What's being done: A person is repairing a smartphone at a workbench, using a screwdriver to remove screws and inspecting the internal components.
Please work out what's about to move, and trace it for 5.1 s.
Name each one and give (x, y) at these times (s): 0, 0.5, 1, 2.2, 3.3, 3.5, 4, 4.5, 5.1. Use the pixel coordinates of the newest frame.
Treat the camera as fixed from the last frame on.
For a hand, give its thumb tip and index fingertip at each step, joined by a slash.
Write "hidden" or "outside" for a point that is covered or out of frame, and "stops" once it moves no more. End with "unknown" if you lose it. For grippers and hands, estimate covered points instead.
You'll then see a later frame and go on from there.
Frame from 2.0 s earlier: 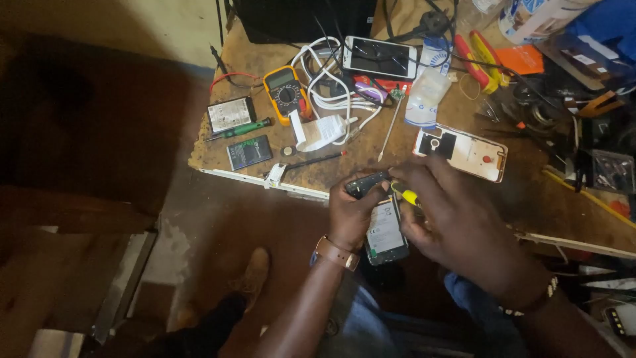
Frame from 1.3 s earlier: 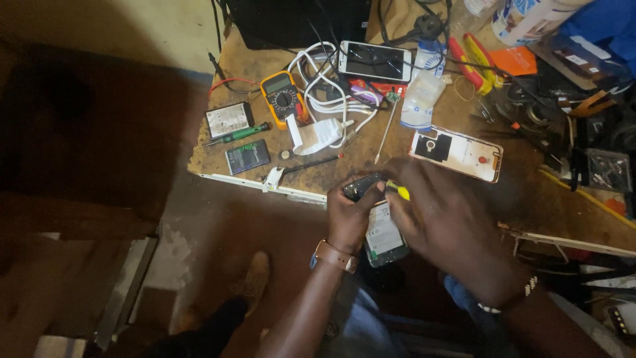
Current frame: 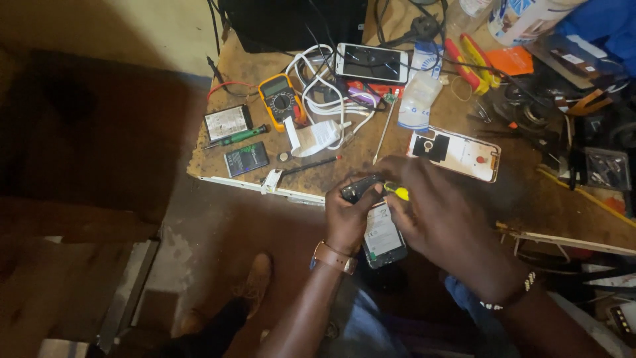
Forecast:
yellow and black screwdriver: (401, 193) (400, 188) (410, 188) (519, 136) (514, 133) (510, 135) (455, 182) (436, 195) (461, 179)
left hand: (380, 184)/(377, 178) (380, 183)/(377, 178) (379, 185)/(376, 177) (335, 186)/(363, 165) (348, 176)/(377, 165) (371, 191)/(384, 168) (340, 182)/(382, 165) (341, 183)/(385, 166) (375, 192)/(390, 177)
right hand: (388, 200)/(378, 168) (404, 197)/(390, 171) (392, 187)/(398, 161) (534, 129)/(523, 132) (529, 133)/(513, 129) (523, 127)/(518, 127) (449, 188)/(448, 181) (433, 208)/(424, 193) (457, 191)/(454, 177)

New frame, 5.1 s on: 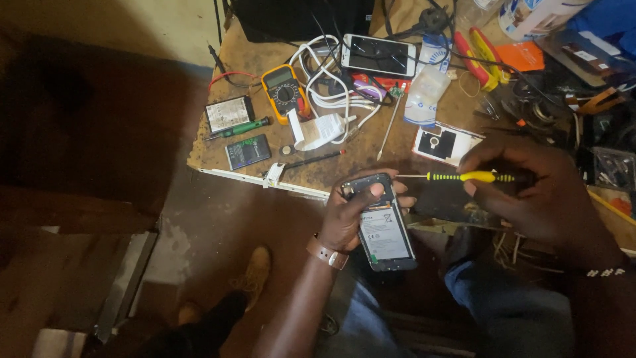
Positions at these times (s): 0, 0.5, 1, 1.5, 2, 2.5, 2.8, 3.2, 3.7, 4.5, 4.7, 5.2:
yellow and black screwdriver: (471, 177) (476, 176) (458, 181) (449, 182) (446, 182) (448, 182) (444, 186) (442, 186) (430, 195) (418, 196) (414, 186) (407, 188)
left hand: (381, 189)/(396, 174) (387, 190)/(397, 178) (383, 181)/(392, 173) (382, 180)/(390, 172) (381, 181)/(390, 173) (382, 179)/(390, 174) (382, 178)/(390, 173) (383, 179)/(388, 173) (381, 179)/(385, 170) stops
right hand: (466, 189)/(464, 175) (473, 188)/(468, 175) (446, 191)/(450, 183) (442, 193)/(442, 184) (438, 191)/(439, 184) (440, 194)/(439, 186) (442, 203)/(435, 184) (438, 200)/(431, 186) (432, 214)/(422, 189) (417, 210)/(401, 167) (413, 197)/(403, 167) (407, 203)/(401, 177)

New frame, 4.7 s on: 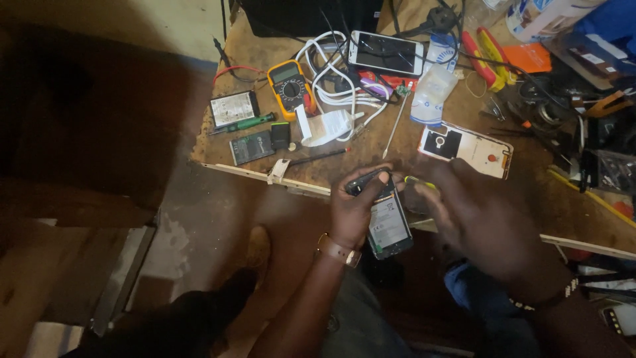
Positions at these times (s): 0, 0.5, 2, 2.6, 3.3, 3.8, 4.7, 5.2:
left hand: (387, 175)/(390, 166) (386, 176)/(390, 166) (385, 176)/(388, 169) (384, 176)/(385, 169) (384, 176)/(383, 180) (383, 176)/(382, 180) (382, 178)/(382, 183) (382, 179)/(377, 184)
right hand: (424, 197)/(415, 166) (418, 203)/(412, 177) (417, 197)/(412, 157) (410, 196)/(413, 168) (426, 207)/(405, 183) (408, 204)/(407, 186) (412, 202)/(403, 173) (401, 195)/(406, 170)

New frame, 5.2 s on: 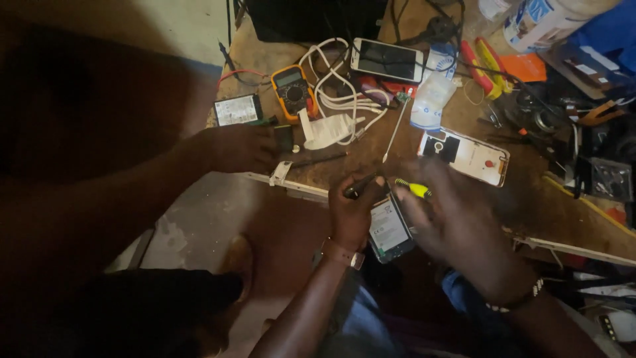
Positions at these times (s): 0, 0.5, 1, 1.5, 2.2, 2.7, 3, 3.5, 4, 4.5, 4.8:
yellow and black screwdriver: (417, 189) (423, 186) (418, 186) (413, 187) (417, 186) (505, 139) (546, 134) (534, 135) (526, 137) stops
left hand: (381, 179)/(375, 184) (383, 179)/(377, 188) (381, 178)/(378, 180) (382, 179)/(380, 178) (382, 180)/(380, 181) (378, 185)/(370, 185) (364, 171)/(392, 166) (352, 171)/(379, 148) (343, 175)/(381, 152) (351, 170)/(385, 155) (345, 166)/(402, 164)
right hand: (400, 194)/(404, 170) (410, 194)/(410, 175) (403, 191)/(409, 174) (408, 199)/(398, 170) (408, 197)/(406, 165) (510, 147)/(500, 145) (561, 116)/(545, 149) (547, 120)/(538, 143) (537, 123)/(529, 139) (536, 125)/(528, 140) (542, 125)/(534, 152)

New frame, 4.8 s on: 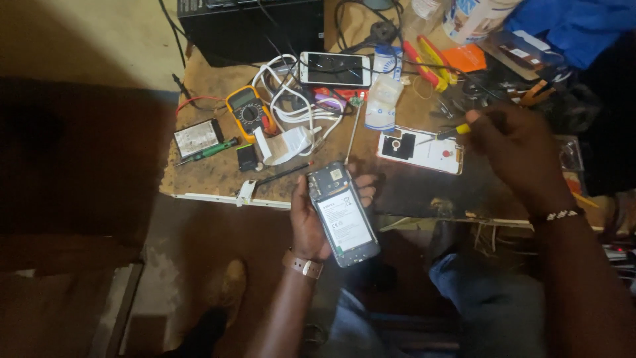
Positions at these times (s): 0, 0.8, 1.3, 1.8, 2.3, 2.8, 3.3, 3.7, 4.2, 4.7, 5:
yellow and black screwdriver: (461, 129) (422, 151) (423, 151) (421, 153) (414, 154) (405, 154) (393, 182) (383, 186) (380, 187) (372, 190) (382, 185)
left hand: (300, 178)/(355, 168) (305, 181)/(369, 168) (307, 180)/(370, 170) (307, 179)/(370, 170) (307, 180)/(367, 167) (302, 182)/(350, 153) (309, 187)/(354, 154) (313, 186)/(355, 154) (313, 187)/(354, 155) (333, 192)/(345, 184) (346, 187)/(348, 177)
right hand: (471, 114)/(470, 140) (428, 132)/(419, 153) (428, 132)/(419, 151) (428, 136)/(423, 163) (421, 143)/(414, 151) (415, 144)/(406, 147) (394, 176)/(395, 180) (381, 186)/(377, 185) (377, 191)/(373, 184) (371, 203)/(354, 183) (377, 197)/(365, 170)

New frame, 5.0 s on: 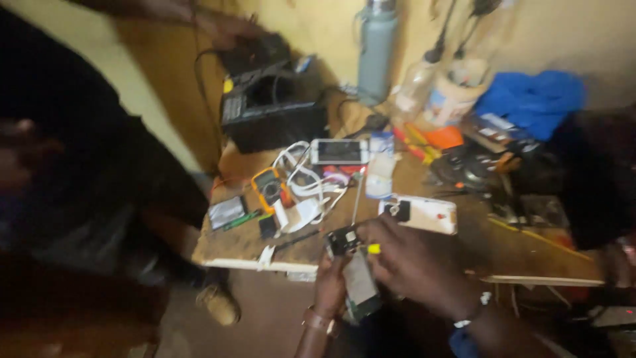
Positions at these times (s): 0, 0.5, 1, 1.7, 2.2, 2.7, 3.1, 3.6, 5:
yellow and black screwdriver: (374, 249) hidden hidden hidden hidden (371, 254) (380, 252) hidden (458, 206)
left hand: (349, 254)/(351, 245) (343, 258)/(345, 254) (348, 255)/(350, 243) (348, 256)/(349, 246) (348, 256)/(351, 247) (354, 270)/(350, 247) (357, 272)/(352, 248) (352, 250)/(354, 238) (360, 261)/(357, 240)
right hand: (372, 259)/(358, 237) (357, 259)/(363, 245) (369, 266)/(358, 251) (360, 256)/(358, 233) (362, 255)/(359, 243) (359, 264)/(354, 240) (371, 263)/(366, 238) (398, 230)/(399, 205) (438, 213)/(444, 212)

